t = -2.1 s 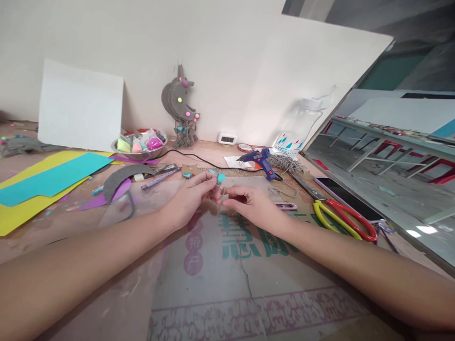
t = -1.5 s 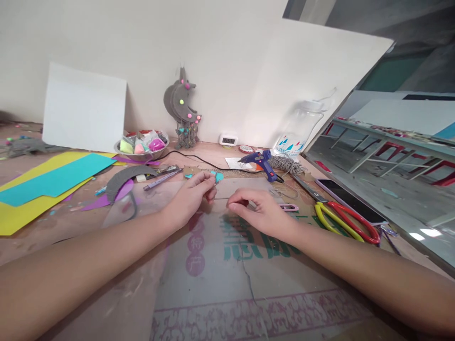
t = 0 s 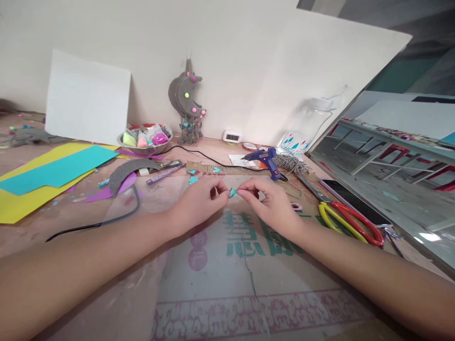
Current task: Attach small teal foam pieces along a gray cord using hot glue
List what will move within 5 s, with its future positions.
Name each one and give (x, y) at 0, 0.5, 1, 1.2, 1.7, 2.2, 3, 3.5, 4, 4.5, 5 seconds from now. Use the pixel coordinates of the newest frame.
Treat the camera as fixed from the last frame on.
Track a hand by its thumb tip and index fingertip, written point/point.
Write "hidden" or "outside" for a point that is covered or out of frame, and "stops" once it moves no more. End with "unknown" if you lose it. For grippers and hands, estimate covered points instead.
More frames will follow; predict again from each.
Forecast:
left hand: (225, 193)/(224, 200) (228, 194)/(227, 202) (232, 203)/(227, 203) (229, 202)/(226, 204) (229, 201)/(227, 202) (227, 201)/(224, 207) (230, 192)/(231, 199) stops

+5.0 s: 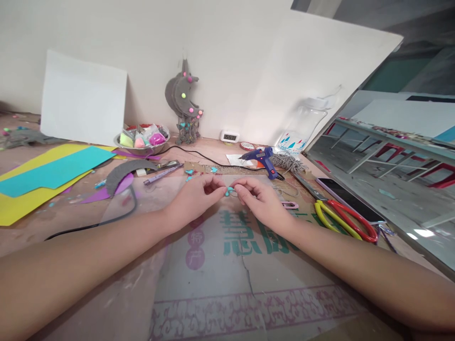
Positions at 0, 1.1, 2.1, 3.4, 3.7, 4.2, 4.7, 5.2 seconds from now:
gray cord with teal foam piece: (230, 190) (228, 186) (230, 190) (235, 181) (232, 189) (226, 183) stops
blue hot glue gun: (261, 156) (261, 156) (261, 156) (261, 156) (261, 156) (261, 156) (261, 158) (286, 148)
left hand: (225, 189)/(225, 194) (225, 185)/(222, 190) (227, 188)/(229, 195) (220, 174)/(219, 186) (229, 188)/(239, 191) (224, 185)/(223, 189) stops
right hand: (236, 187)/(232, 191) (238, 188)/(232, 176) (233, 199)/(228, 202) (239, 185)/(235, 183) (237, 192)/(234, 186) (281, 147)/(282, 156) (261, 170)/(267, 160) (270, 155)/(276, 166)

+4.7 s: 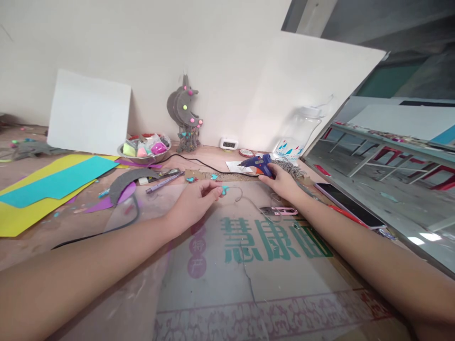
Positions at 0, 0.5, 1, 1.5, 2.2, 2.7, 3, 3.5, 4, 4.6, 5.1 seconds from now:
gray cord with teal foam piece: (225, 189) (225, 192) (230, 201) (221, 181) (215, 176) stops
blue hot glue gun: (259, 165) (283, 155) (253, 183) (268, 176) (259, 180) (259, 189) (255, 191) stops
left hand: (222, 189)/(222, 194) (223, 190)/(223, 197) (228, 199)/(227, 207) (220, 184)/(219, 191) (217, 176)/(214, 184) stops
right hand: (260, 176)/(265, 166) (267, 162)/(274, 173) (233, 195)/(237, 196) (254, 181)/(253, 184) (246, 188)/(241, 189) (248, 195)/(247, 196) (243, 199)/(250, 198) (243, 199)/(247, 194) stops

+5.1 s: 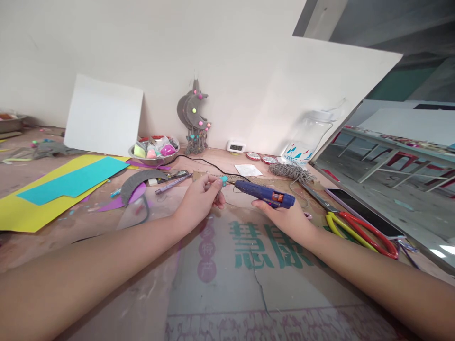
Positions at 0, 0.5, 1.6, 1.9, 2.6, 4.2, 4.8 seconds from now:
gray cord with teal foam piece: (225, 179) (224, 179) (225, 181) (225, 181) (225, 181) (232, 186) (233, 188)
blue hot glue gun: (264, 194) (264, 194) (264, 193) (265, 193) (265, 193) (270, 163) (267, 166)
left hand: (225, 179)/(222, 187) (226, 179)/(222, 188) (229, 180)/(224, 189) (228, 180)/(223, 189) (227, 181)/(223, 189) (233, 187)/(229, 193) (233, 187)/(229, 196)
right hand: (253, 201)/(256, 198) (253, 200)/(255, 197) (254, 199)/(255, 195) (253, 199)/(254, 195) (253, 200)/(255, 197) (266, 166)/(267, 168) (259, 188)/(260, 198)

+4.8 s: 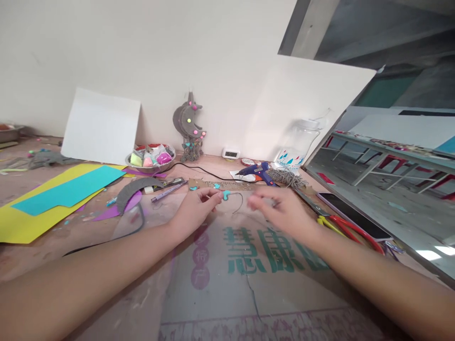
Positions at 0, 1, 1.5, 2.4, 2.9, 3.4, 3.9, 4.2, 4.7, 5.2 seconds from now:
gray cord with teal foam piece: (226, 194) (234, 200) (228, 219) (231, 210) (229, 216) (231, 211) stops
left hand: (225, 194)/(222, 202) (230, 208)/(234, 207) (230, 205)/(229, 208) (227, 199)/(225, 206) (228, 205)/(229, 212) (227, 204)/(226, 210) (230, 207)/(228, 215) stops
right hand: (250, 194)/(252, 204) (238, 200)/(238, 210) (231, 214)/(234, 224) (235, 208)/(238, 218) (234, 214)/(237, 223) (236, 209)/(239, 218) (238, 207)/(240, 216) (238, 205)/(238, 214) (233, 209)/(233, 210) (235, 204)/(233, 209)

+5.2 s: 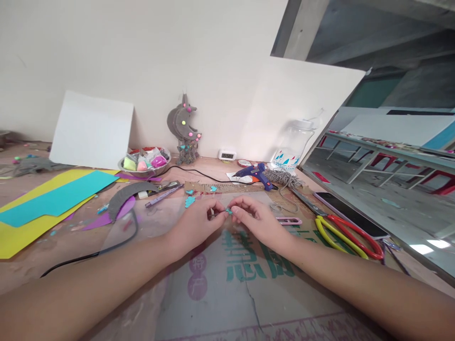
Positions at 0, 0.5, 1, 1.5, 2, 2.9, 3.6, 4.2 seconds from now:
left hand: (225, 214)/(225, 221) (225, 214)/(224, 222) (225, 214)/(224, 223) (225, 211)/(224, 219) (225, 209)/(225, 217) (224, 206)/(224, 211) (225, 205)/(228, 208) (219, 198)/(226, 203)
right hand: (232, 208)/(230, 212) (233, 206)/(231, 215) (230, 211)/(230, 215) (235, 202)/(230, 201) (236, 200)/(235, 210) (232, 206)/(235, 213) (233, 206)/(235, 215) (231, 208)/(236, 217)

